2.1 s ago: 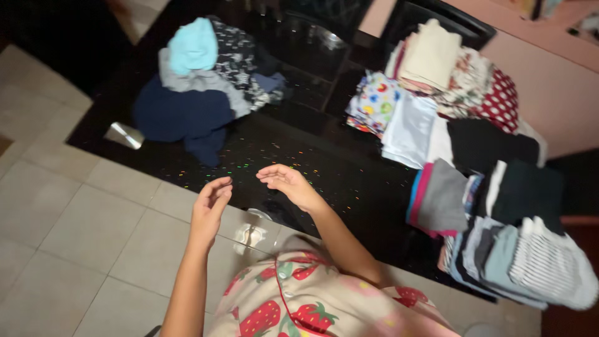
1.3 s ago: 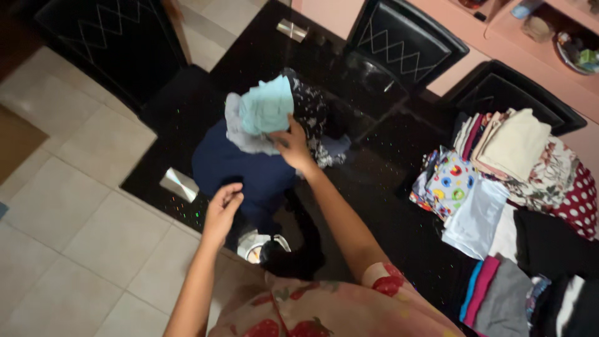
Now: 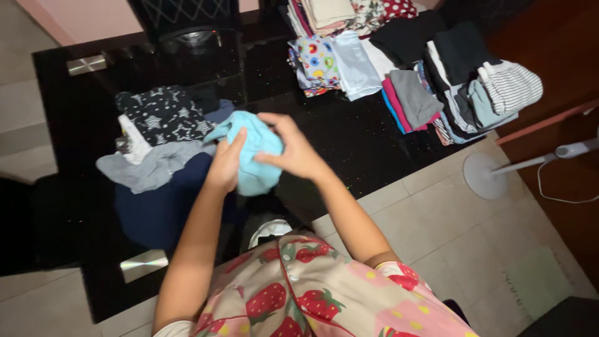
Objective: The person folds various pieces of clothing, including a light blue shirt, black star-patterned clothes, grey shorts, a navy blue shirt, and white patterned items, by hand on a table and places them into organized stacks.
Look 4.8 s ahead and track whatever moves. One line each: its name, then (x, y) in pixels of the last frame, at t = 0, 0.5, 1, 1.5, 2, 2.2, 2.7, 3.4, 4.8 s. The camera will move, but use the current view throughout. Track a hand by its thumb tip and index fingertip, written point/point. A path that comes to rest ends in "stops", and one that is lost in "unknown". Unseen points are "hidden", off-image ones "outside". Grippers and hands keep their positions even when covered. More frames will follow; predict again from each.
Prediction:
light blue shirt: (253, 150) (270, 145) (269, 154) (260, 175) (257, 167) (256, 163) (265, 172) (272, 169) (296, 173)
left hand: (243, 131)/(256, 128) (262, 158)/(221, 122) (234, 174)/(235, 161) (217, 186)/(211, 178) (217, 232)/(224, 214) (224, 234)/(224, 217) (215, 209)/(221, 208) (253, 213)/(247, 179) (275, 173)/(289, 178)
right hand: (259, 159)/(262, 120) (286, 125)/(273, 122) (303, 121)/(292, 113) (307, 148)/(313, 135) (289, 186)/(283, 177) (295, 211)/(290, 199) (301, 199)/(297, 195) (306, 169)/(324, 155) (300, 178)/(296, 166)

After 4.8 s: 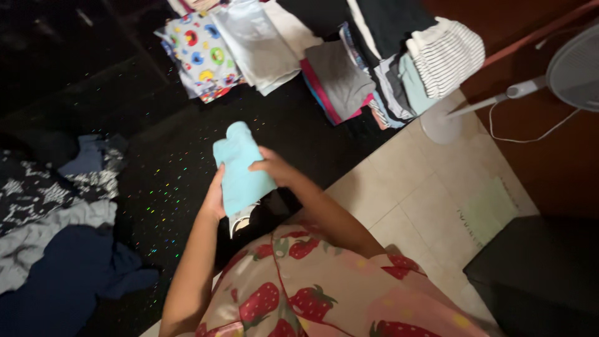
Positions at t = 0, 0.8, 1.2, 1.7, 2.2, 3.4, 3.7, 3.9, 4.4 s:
light blue shirt: (241, 170) (339, 68) (343, 86) stops
smaller black star-patterned garment: (28, 187) (28, 187) (28, 187) (28, 187) (39, 167) (227, 180) (218, 182) (219, 185) (219, 192)
left hand: (223, 166)/(241, 167) (313, 111)/(296, 95) (241, 140)/(232, 130) (121, 229)/(110, 221) (106, 264)/(94, 258) (205, 203)/(196, 196) (220, 210)/(198, 205) (214, 216)/(207, 212) (177, 229)/(148, 226)
right hand: (252, 168)/(245, 153) (322, 100)/(324, 75) (294, 105)/(292, 85) (185, 177)/(171, 167) (102, 191)/(50, 170) (239, 171)/(240, 160) (226, 197)/(209, 168) (226, 168)/(217, 159) (261, 156)/(263, 152)

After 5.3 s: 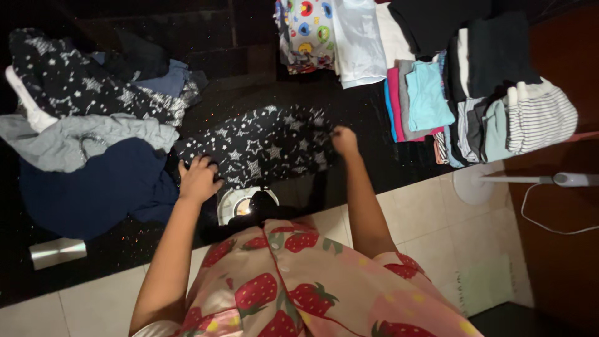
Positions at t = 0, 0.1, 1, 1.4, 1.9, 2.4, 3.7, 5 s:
smaller black star-patterned garment: (256, 147) (261, 146) (216, 152) (196, 158) (212, 157) (193, 163) (203, 179) (203, 179)
larger black star-patterned garment: (77, 80) (77, 80) (77, 80) (77, 80) (77, 80) (77, 80) (38, 90) (363, 208)
left hand: (219, 183)/(215, 169) (226, 172)/(218, 159) (248, 147)/(253, 142) (213, 154)/(208, 140) (251, 157)/(238, 143) (203, 167)/(192, 159) (156, 165)/(144, 142) (290, 137)/(284, 115)
right hand: (330, 132)/(333, 127) (328, 131)/(333, 124) (267, 131)/(271, 121) (245, 143)/(242, 124) (253, 141)/(261, 124) (227, 179)/(220, 154) (158, 95)/(163, 91) (290, 152)/(293, 111)

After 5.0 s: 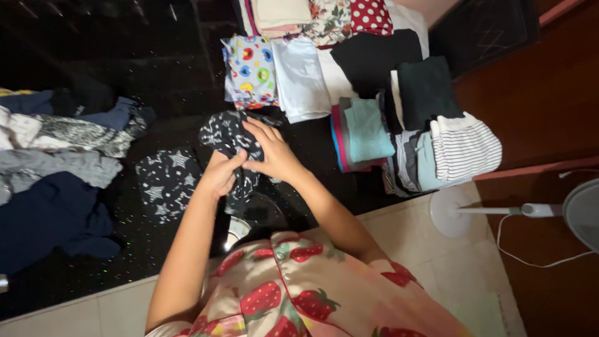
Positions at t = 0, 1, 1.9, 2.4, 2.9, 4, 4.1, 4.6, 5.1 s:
smaller black star-patterned garment: (168, 183) (168, 183) (168, 183) (168, 183) (168, 183) hidden hidden (220, 187) (324, 130)
larger black star-patterned garment: (234, 150) (249, 169) (243, 174) (245, 176) (244, 171) (189, 157) (192, 164) (215, 171) (327, 114)
left hand: (246, 151)/(241, 133) (212, 200)/(212, 183) (236, 179)/(246, 180) (233, 196)/(215, 171) (225, 173)/(240, 172) (180, 173)/(183, 171) (188, 177)/(179, 179) (209, 175)/(217, 179) (280, 151)/(276, 141)
right hand: (245, 164)/(244, 125) (295, 164)/(305, 148) (277, 168)/(277, 154) (284, 171)/(297, 157) (252, 171)/(259, 149) (224, 169)/(231, 140) (223, 171)/(234, 147) (240, 183)/(236, 170) (312, 145)/(306, 132)

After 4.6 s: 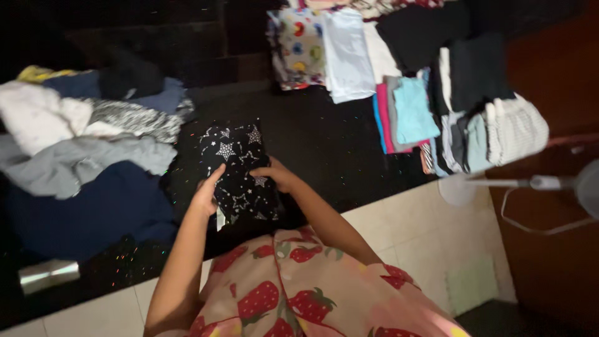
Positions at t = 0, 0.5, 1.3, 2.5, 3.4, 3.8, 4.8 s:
smaller black star-patterned garment: (241, 187) (331, 143) (358, 89) (349, 93) (337, 136) (337, 147) (339, 185)
larger black star-patterned garment: (238, 171) (354, 120) (391, 58) (370, 70) (342, 123) (342, 136) (343, 178)
plain white folded garment: (380, 52) (380, 52) (385, 48) (440, 23) (354, 142) (375, 153) (375, 153)
grey shorts: (84, 164) (84, 164) (84, 164) (84, 164) (84, 164) (84, 164) (116, 167)
left hand: (223, 166)/(229, 169) (296, 143)/(292, 132) (315, 105)/(305, 97) (304, 103)/(298, 100) (308, 153)/(291, 151) (266, 161)/(263, 151) (184, 209)/(180, 201)
right hand: (254, 175)/(249, 160) (331, 139)/(323, 123) (355, 91)/(361, 79) (381, 72)/(380, 49) (335, 146)/(337, 126) (308, 150)/(307, 133) (175, 162)/(170, 140)

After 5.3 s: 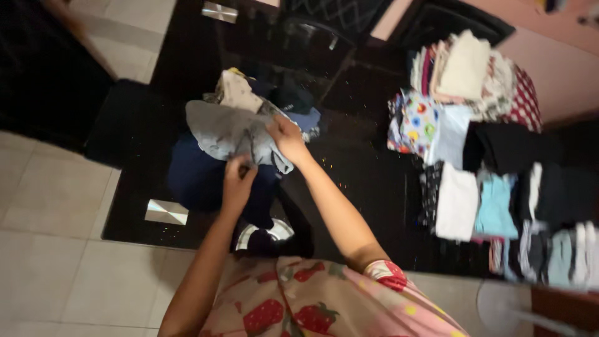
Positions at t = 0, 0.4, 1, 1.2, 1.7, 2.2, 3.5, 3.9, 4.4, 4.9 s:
grey shorts: (239, 134) (283, 139) (354, 193) (336, 196) (329, 198) (339, 192) (367, 162) (352, 169) (354, 179) (368, 174)
left hand: (256, 170)/(249, 158) (277, 153)/(239, 111) (334, 186)/(328, 182) (318, 166)/(323, 162) (318, 190)/(334, 172) (302, 170)/(301, 153) (302, 123)/(320, 110) (297, 121)/(293, 114) (301, 127)/(291, 111) (342, 167)/(347, 128)
right hand: (270, 125)/(273, 120) (313, 120)/(301, 114) (383, 174)/(372, 162) (348, 187)/(340, 179) (344, 197)/(351, 178) (354, 166)/(369, 152) (386, 175)/(401, 156) (393, 159)/(401, 158) (404, 136)/(411, 128) (349, 161)/(366, 121)

